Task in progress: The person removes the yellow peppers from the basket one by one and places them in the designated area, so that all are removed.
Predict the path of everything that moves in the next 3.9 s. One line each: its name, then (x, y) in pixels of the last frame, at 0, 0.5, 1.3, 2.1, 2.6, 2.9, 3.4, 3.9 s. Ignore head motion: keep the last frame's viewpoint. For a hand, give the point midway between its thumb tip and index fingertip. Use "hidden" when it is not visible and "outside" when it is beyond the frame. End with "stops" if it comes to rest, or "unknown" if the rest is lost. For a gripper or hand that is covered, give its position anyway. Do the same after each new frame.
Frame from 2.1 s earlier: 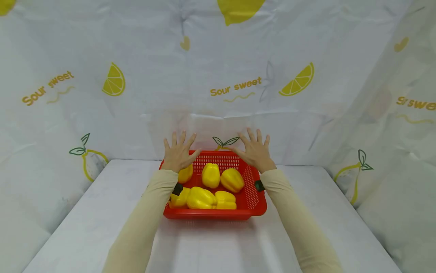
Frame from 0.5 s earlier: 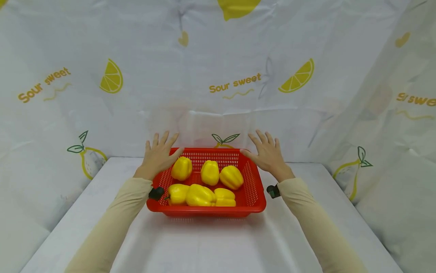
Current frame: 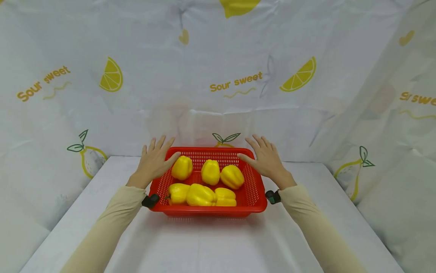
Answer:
left hand: (181, 146) (176, 151) (171, 161) (167, 169) (167, 172) (168, 173) (170, 179) (169, 180)
right hand: (248, 148) (243, 154) (231, 166) (221, 174) (211, 180) (206, 186) (202, 190) (200, 193)

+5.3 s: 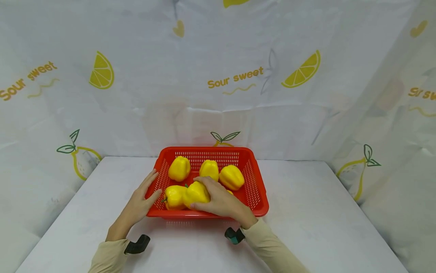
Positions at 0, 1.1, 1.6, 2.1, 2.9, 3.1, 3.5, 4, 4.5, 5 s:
yellow bell pepper: (198, 196) (222, 186) (233, 181) (245, 176) (261, 171) (263, 170) (266, 171) (270, 168) (274, 170) (271, 172)
right hand: (196, 193) (222, 184) (233, 179) (246, 173) (263, 165) (267, 164) (270, 164) (276, 163) (279, 164) (277, 166)

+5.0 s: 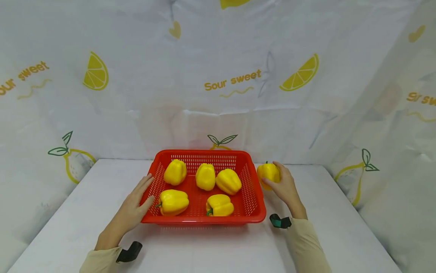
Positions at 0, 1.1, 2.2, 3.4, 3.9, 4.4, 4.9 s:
right hand: (275, 170) (273, 167) (272, 164) (273, 166) (270, 168) (264, 170) (257, 173)

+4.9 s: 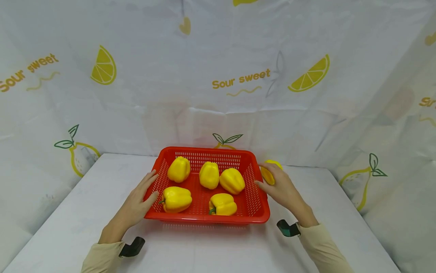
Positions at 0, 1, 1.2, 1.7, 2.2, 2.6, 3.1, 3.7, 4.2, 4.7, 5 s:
right hand: (262, 174) (244, 185) (241, 188) (235, 192) (230, 199) (226, 202) (225, 206) stops

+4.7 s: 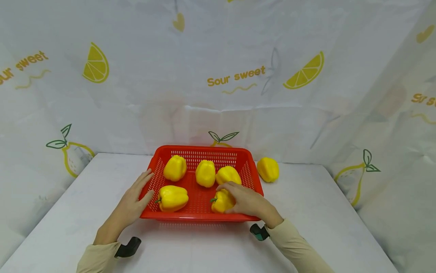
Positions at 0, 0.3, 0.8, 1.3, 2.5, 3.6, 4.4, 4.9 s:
yellow bell pepper: (223, 201) (224, 202) (225, 201) (225, 202) (224, 195) (225, 188) (228, 184) (234, 182)
right hand: (225, 203) (225, 204) (226, 202) (226, 203) (224, 196) (226, 188) (227, 184) (233, 181)

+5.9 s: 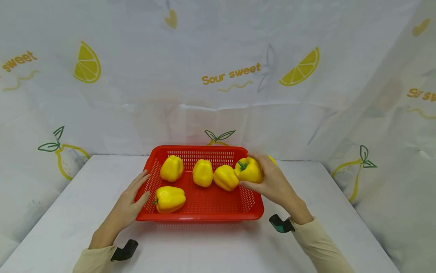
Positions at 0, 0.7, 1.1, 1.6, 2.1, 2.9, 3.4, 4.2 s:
yellow bell pepper: (249, 171) (258, 168) (264, 166) (271, 164) (279, 164) (285, 165) (288, 165) (291, 166)
right hand: (249, 170) (259, 166) (265, 165) (274, 162) (281, 162) (288, 159) (292, 158) (296, 159)

